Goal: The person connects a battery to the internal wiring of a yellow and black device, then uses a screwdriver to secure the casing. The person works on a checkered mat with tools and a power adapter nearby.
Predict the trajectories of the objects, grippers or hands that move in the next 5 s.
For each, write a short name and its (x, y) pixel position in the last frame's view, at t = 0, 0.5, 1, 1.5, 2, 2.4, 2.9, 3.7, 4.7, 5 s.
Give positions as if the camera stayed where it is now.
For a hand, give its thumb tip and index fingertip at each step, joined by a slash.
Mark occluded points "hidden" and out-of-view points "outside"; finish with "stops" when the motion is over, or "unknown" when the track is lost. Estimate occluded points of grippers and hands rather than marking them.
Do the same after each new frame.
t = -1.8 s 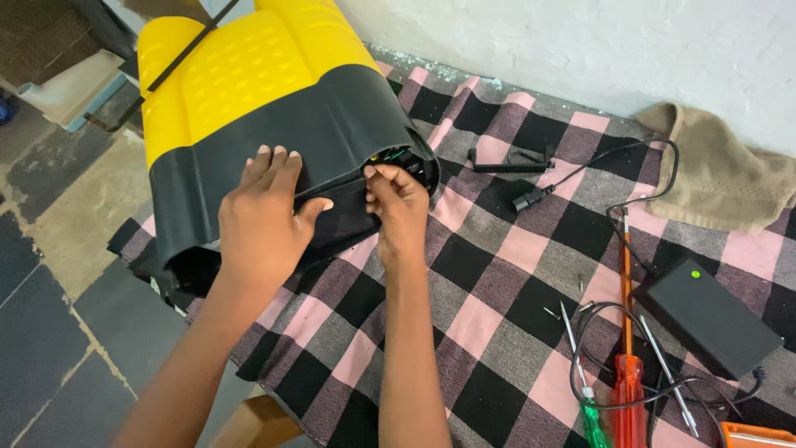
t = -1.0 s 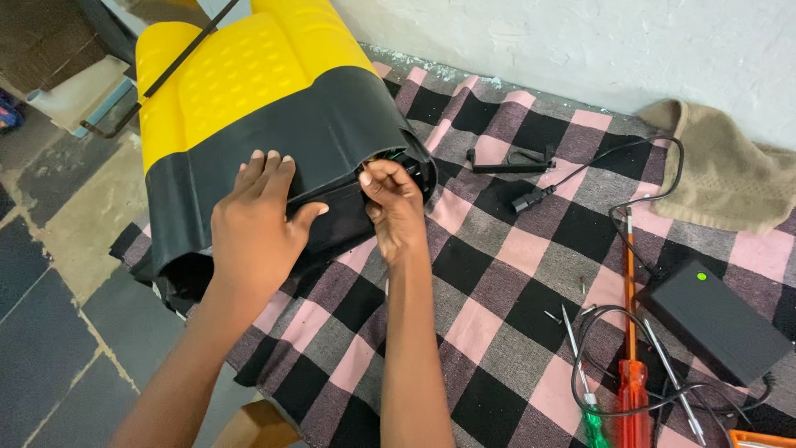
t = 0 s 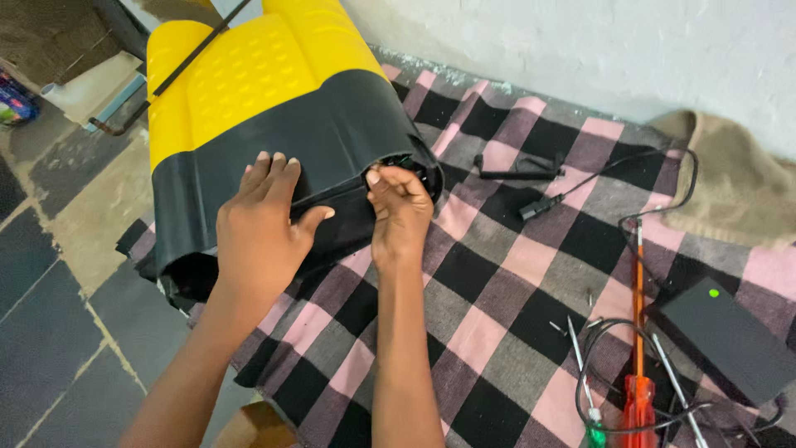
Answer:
yellow and black sprayer tank: (280, 147) (281, 146) (277, 145) (274, 146) (274, 151) (274, 148) (260, 145) (243, 145) (232, 151) (235, 152)
left hand: (328, 216)/(290, 168) (334, 216)/(294, 167) (335, 215)/(296, 169) (332, 208)/(294, 170) (330, 208)/(294, 170) (330, 210)/(294, 169) (329, 214)/(294, 169) (328, 216)/(295, 169) (289, 229)/(265, 188) (292, 227)/(269, 191)
right hand: (371, 180)/(379, 175) (371, 178)/(371, 170) (373, 179)/(371, 170) (371, 176)/(370, 167) (374, 176)/(368, 166) (375, 174)/(370, 163) (330, 224)/(375, 183) (320, 228)/(352, 188) (304, 229)/(370, 181) (301, 234)/(369, 181)

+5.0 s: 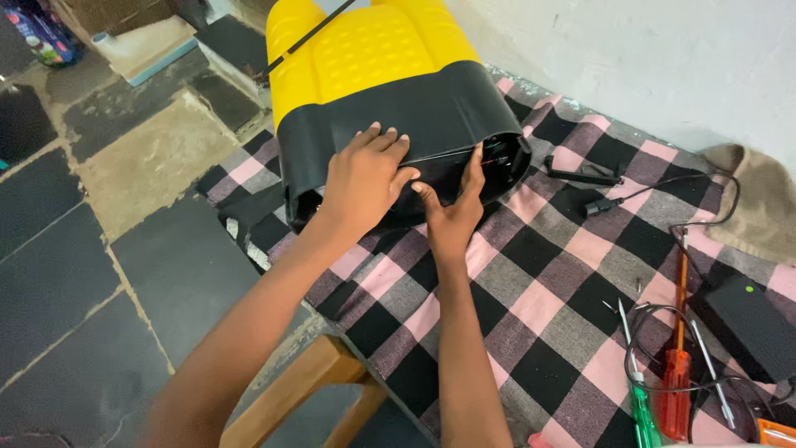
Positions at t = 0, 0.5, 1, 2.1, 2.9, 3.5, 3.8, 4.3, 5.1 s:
yellow and black sprayer tank: (383, 102) (394, 99) (425, 103) (420, 110) (420, 111) (419, 107) (417, 110) (417, 106) (409, 108)
left hand: (414, 171)/(404, 138) (418, 171)/(404, 148) (433, 174)/(420, 144) (425, 180)/(413, 149) (425, 179)/(409, 151) (427, 177)/(414, 147) (425, 179)/(410, 150) stops
right hand: (412, 180)/(480, 145) (477, 164)/(475, 144) (472, 150)/(467, 141) stops

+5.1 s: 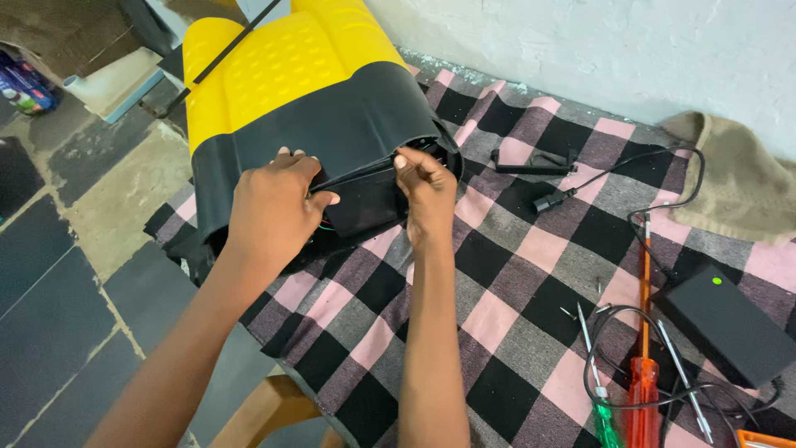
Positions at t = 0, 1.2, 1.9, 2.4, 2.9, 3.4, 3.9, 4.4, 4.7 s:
yellow and black sprayer tank: (311, 127) (275, 144) (295, 138) (285, 137) (282, 138) stops
green screwdriver handle: (606, 422) (606, 422) outside outside (549, 444) (552, 393) stops
steel screwdriver shaft: (588, 345) (588, 345) (550, 382) outside (693, 417) (550, 364) (462, 331) stops
steel screwdriver shaft: (684, 380) (684, 380) (684, 380) (684, 380) (684, 380) (684, 380) (711, 372) (722, 348) (707, 342)
left hand: (336, 199)/(309, 181) (341, 200)/(319, 188) stops
right hand: (398, 160)/(395, 152) outside/(637, 446) outside outside/(566, 438) (685, 441)/(641, 418) (609, 349)/(598, 328) (719, 411)/(716, 399) (724, 418)/(729, 411) (740, 403)/(743, 378)

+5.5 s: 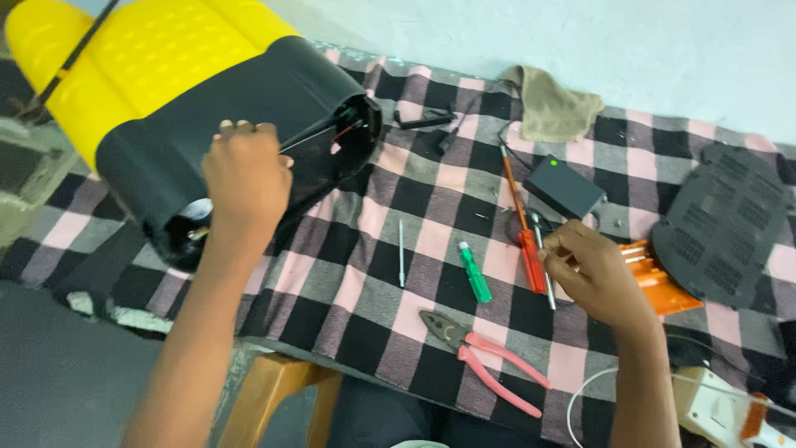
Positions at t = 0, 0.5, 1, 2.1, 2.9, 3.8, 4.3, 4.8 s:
steel screwdriver shaft: (545, 265) (644, 249) (473, 215) (469, 236) (418, 233) (418, 241) (424, 237) (415, 251)
left hand: (286, 157)/(268, 148) (288, 159)/(269, 150) (285, 161)/(269, 152) (284, 159)/(268, 137) (285, 157)/(269, 131) stops
right hand: (547, 256)/(551, 255) (642, 231)/(631, 233) (468, 214)/(476, 211) (471, 238)/(468, 241) (418, 238)/(417, 230) (421, 244)/(420, 228) (426, 247)/(422, 227) (417, 258)/(409, 245)

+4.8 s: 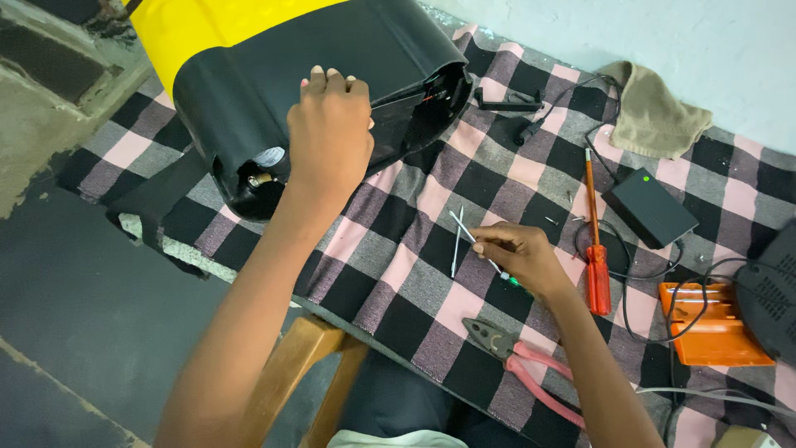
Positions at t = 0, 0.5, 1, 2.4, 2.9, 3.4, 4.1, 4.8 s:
green screwdriver handle: (512, 281) (512, 281) (563, 283) (548, 328) (548, 328) (539, 335) (546, 335) (549, 328)
steel screwdriver shaft: (475, 241) (495, 246) (518, 241) (569, 239) (568, 235) (556, 240) (570, 240) (562, 255)
right hand: (475, 250)/(467, 234) (498, 255)/(485, 239) (527, 253)/(514, 237) (552, 250)/(563, 233) (533, 254)/(559, 238) (553, 259)/(563, 231) (555, 264)/(568, 236) (529, 284)/(573, 267)

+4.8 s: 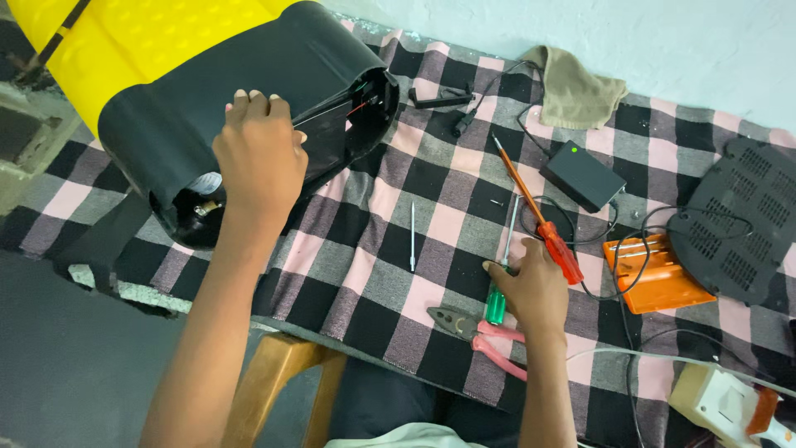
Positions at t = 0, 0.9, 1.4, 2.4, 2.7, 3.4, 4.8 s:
green screwdriver handle: (498, 300) (507, 288) (510, 254) (514, 261) (515, 259) (518, 259) (495, 241)
steel screwdriver shaft: (511, 231) (515, 217) (530, 216) (534, 216) (541, 210) (547, 208) (461, 191)
right hand: (487, 264)/(523, 241) (510, 236)/(515, 239) (504, 226)/(519, 228) (514, 227)/(519, 221) (525, 221)/(529, 219) (534, 221)/(536, 216) (468, 229)/(475, 221)

